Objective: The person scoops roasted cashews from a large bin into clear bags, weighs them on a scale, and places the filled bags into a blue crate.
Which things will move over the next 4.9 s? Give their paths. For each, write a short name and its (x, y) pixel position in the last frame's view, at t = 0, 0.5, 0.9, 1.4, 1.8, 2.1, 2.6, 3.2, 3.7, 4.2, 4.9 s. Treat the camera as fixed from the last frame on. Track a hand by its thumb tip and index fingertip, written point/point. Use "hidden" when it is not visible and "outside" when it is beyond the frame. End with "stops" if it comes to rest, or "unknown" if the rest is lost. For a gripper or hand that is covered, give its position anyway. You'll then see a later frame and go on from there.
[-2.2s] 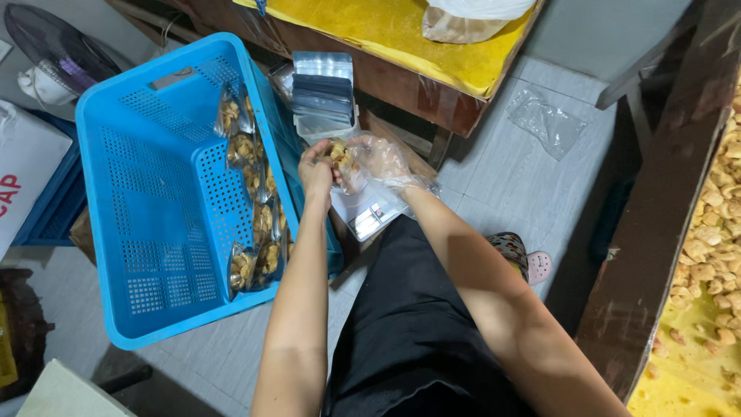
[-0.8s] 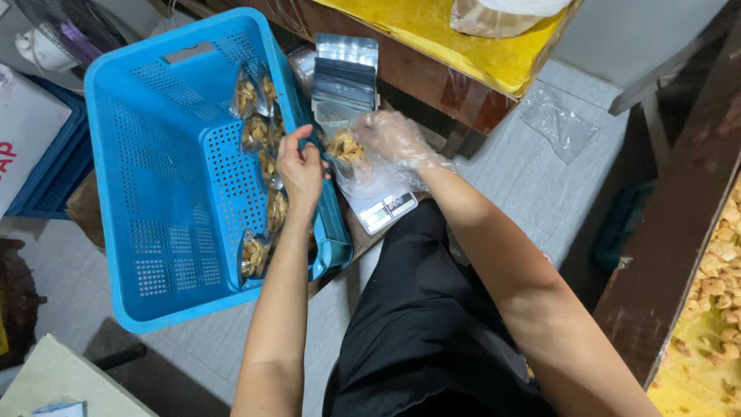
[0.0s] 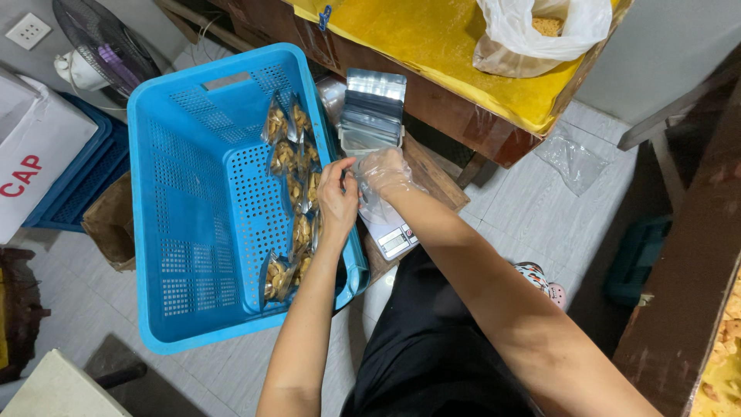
small handful of cashews: hidden hidden hidden hidden (377, 158) (451, 167) (690, 284) outside hidden hidden hidden
left hand: (349, 174)/(353, 160) (348, 178)/(353, 162) (351, 176)/(354, 159) (343, 170)/(345, 153) (349, 161)/(344, 146) (423, 162)/(427, 147) (644, 241)/(658, 232) (718, 371)/(729, 366) (716, 354)/(719, 350) (640, 247)/(632, 235) (430, 155)/(423, 143)
right hand: (361, 175)/(371, 174) (358, 174)/(373, 168) (370, 173)/(378, 169) (371, 158)/(369, 153) (378, 151)/(374, 153) (461, 160)/(453, 153) (723, 298)/(707, 284) outside/(730, 409) outside (710, 280)/(678, 262) (510, 160)/(481, 160)

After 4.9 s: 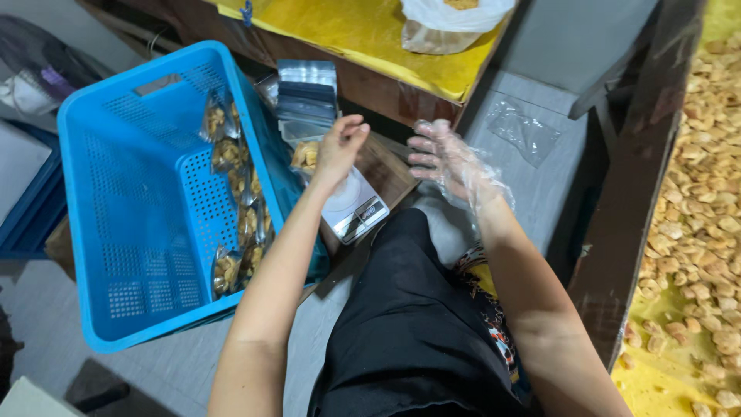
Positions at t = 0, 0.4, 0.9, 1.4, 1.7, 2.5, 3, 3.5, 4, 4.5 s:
clear zip pouch of cashews: (308, 160) (325, 165) (332, 163) (354, 204) (367, 265) (341, 210) (302, 104) (299, 99) (315, 96) (314, 96)
left hand: (366, 128)/(361, 118) (323, 173)/(309, 141) (323, 161)/(326, 151) (337, 159)/(318, 156) (356, 212)/(335, 208) (310, 180)/(298, 180) (267, 58)/(249, 41) (337, 146)/(242, 95) (338, 146)/(246, 78) (323, 141)/(274, 79)
right hand: (438, 124)/(418, 129) (352, 140)/(347, 134) (356, 146)/(352, 139) (365, 140)/(355, 127) (363, 215)/(361, 208) (403, 169)/(395, 166) (374, 149)/(350, 146) (362, 162)/(345, 146) (370, 162)/(352, 153) (367, 163)/(349, 155)

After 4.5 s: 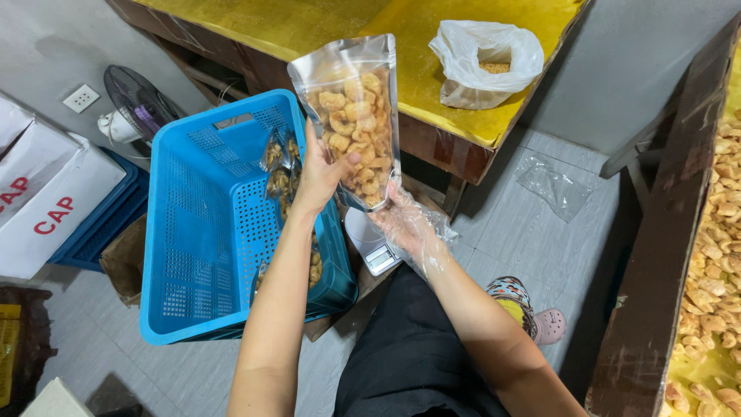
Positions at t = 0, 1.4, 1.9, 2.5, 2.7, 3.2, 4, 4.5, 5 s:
clear zip pouch of cashews: (353, 123) (379, 142) (520, 174) (700, 286) (727, 316) (714, 330) (722, 341) (720, 320) (569, 217)
left hand: (358, 157)/(323, 108) (393, 164)/(359, 115) (527, 199)/(508, 134) (692, 315)/(700, 249) (719, 348)/(732, 277) (703, 358)/(715, 282) (707, 369)/(736, 280) (687, 341)/(708, 249) (565, 241)/(558, 171)
right hand: (393, 184)/(377, 178) (456, 194)/(448, 191) (598, 205)/(582, 190) outside outside (606, 386)/(613, 375) outside outside (650, 203)/(649, 179)

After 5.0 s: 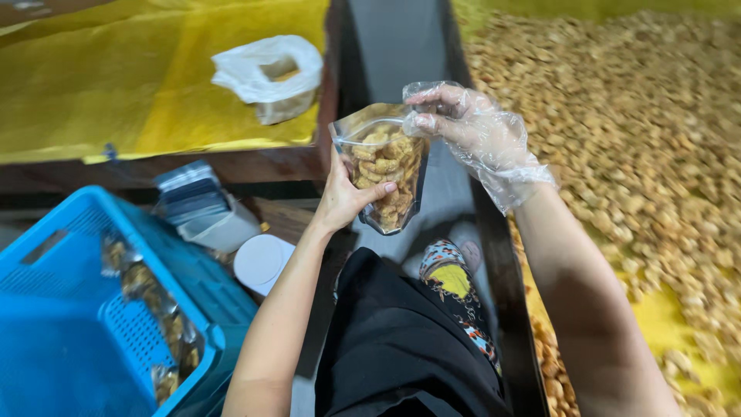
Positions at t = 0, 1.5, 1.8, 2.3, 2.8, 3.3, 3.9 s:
clear zip pouch of cashews: (383, 164) (277, 322) (282, 322) (282, 318) (286, 317) (285, 324) (287, 318)
left hand: (395, 185)/(361, 131) (208, 280)/(224, 267) (222, 304)/(236, 289) (246, 295)/(260, 264) (252, 289)/(243, 292) (245, 273)/(246, 271) (222, 314)/(216, 313)
right hand: (419, 124)/(412, 105) (276, 271)/(279, 274) (276, 270)/(281, 274) (274, 269)/(262, 267) (260, 280)/(262, 271) (260, 269)/(259, 271) (263, 264)/(262, 266)

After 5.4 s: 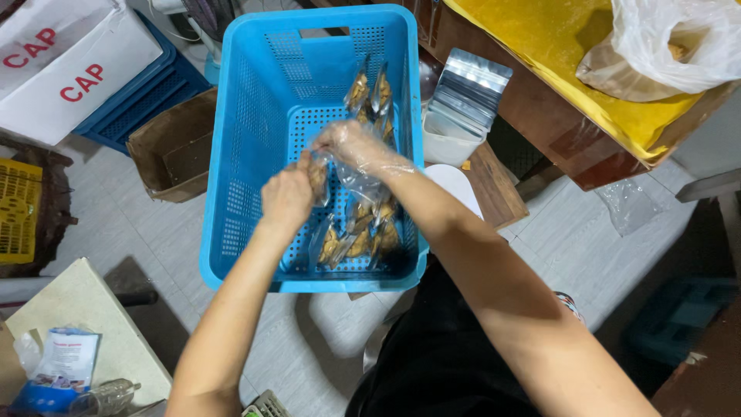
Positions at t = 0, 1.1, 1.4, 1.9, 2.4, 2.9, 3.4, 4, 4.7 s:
clear zip pouch of cashews: (316, 177) (359, 160) (359, 160) hidden hidden hidden hidden hidden hidden
loose heap of roasted cashews: hidden hidden hidden hidden outside outside outside (724, 277) (683, 298)
left hand: (311, 171)/(304, 149) (359, 129)/(357, 111) (507, 168)/(513, 151) (671, 243)/(673, 231) outside outside outside outside outside
right hand: (322, 153)/(316, 147) (444, 141)/(429, 118) (640, 230)/(619, 195) outside outside outside outside outside outside

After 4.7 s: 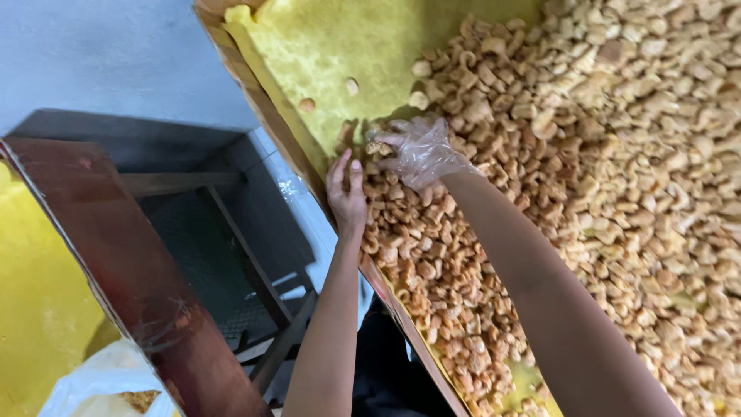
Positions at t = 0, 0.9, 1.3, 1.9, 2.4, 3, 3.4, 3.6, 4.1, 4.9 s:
loose heap of roasted cashews: (417, 208) (482, 333) (511, 377) (387, 177) (388, 204) (450, 314) (484, 377) (502, 394) (492, 379) (451, 121)
left hand: (356, 165)/(349, 152) (409, 240)/(410, 225) (414, 261)/(412, 242) (332, 150)/(323, 132) (329, 168)/(317, 149) (361, 193)/(345, 170) (405, 240)/(389, 214) (415, 254)/(400, 226) (403, 249)/(392, 223) (339, 130)/(335, 114)
right hand: (382, 175)/(374, 142) (476, 310)/(466, 278) (500, 359)/(492, 326) (350, 116)/(347, 88) (338, 140)/(327, 116) (397, 271)/(393, 249) (448, 319)/(439, 291) (472, 348)/(465, 318) (470, 326)/(456, 303) (402, 62)/(412, 52)

